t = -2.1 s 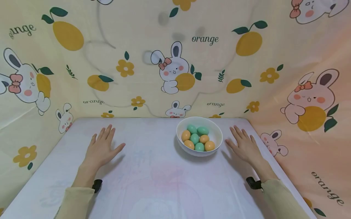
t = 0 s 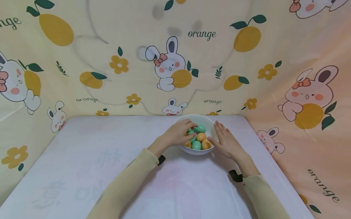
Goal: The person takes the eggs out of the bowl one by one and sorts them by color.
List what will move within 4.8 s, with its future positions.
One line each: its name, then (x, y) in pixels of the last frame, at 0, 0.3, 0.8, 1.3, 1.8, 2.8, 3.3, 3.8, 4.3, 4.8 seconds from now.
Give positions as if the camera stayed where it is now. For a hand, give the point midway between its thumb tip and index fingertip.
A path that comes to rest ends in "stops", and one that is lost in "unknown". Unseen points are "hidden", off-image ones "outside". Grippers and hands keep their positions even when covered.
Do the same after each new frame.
orange egg: (201, 137) (201, 137) (201, 137) (202, 137) (202, 137) (199, 130) (188, 125) (164, 123) (139, 126) (121, 131)
left hand: (199, 131) (204, 133) (208, 136) (207, 138) (207, 137) (204, 130) (192, 125) (168, 123) (143, 126) (126, 131)

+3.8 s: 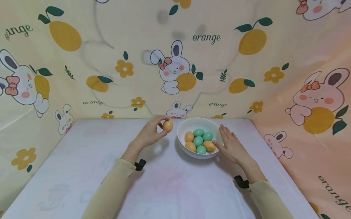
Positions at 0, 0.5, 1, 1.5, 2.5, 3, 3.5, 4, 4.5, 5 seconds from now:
orange egg: (168, 126) (143, 128) (125, 133) (119, 136) stops
left hand: (172, 126) (148, 129) (131, 133) (124, 136) (126, 130) (139, 124) (158, 124) (181, 125) (194, 129) (195, 134)

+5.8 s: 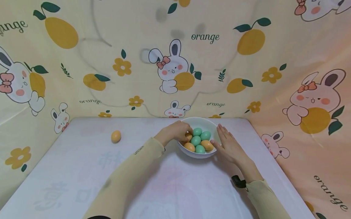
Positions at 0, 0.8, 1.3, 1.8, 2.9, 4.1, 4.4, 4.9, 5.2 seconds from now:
orange egg: (188, 137) (188, 137) (190, 133) (189, 130) (162, 125) (129, 131) (126, 133) stops
left hand: (194, 138) (194, 137) (197, 134) (195, 131) (168, 125) (136, 130) (133, 133) stops

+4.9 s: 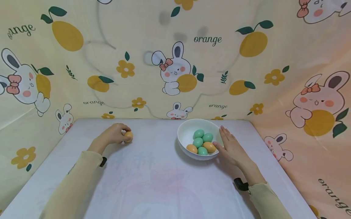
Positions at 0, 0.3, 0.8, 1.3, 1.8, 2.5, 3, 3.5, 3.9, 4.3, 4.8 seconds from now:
left hand: (134, 135) (135, 135) (135, 133) (143, 127) (160, 126) (188, 129) (207, 137) (214, 144) (216, 146) stops

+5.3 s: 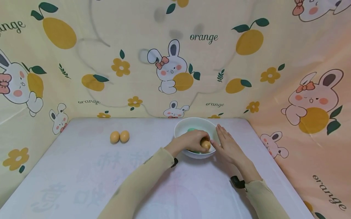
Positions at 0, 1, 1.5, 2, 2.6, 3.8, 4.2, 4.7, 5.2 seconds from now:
orange egg: (206, 145) (199, 135) (184, 130) (165, 127) (146, 129) (134, 136) stops
left hand: (211, 145) (203, 137) (188, 131) (169, 128) (150, 130) (139, 136) (139, 137) (140, 135) (152, 128)

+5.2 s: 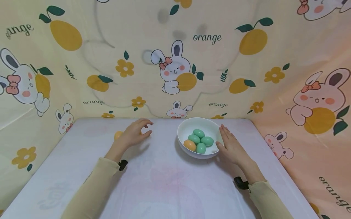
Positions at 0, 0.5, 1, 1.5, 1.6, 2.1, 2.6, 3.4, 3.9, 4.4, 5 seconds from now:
orange egg: (190, 145) (190, 145) (190, 145) (190, 145) (190, 145) (194, 147) (195, 147) (195, 146) (195, 145) (195, 141) (186, 132)
left hand: (155, 128) (172, 128) (190, 132) (198, 141) (198, 142) (200, 147) (202, 148) (201, 148) (202, 147) (201, 142) (191, 134)

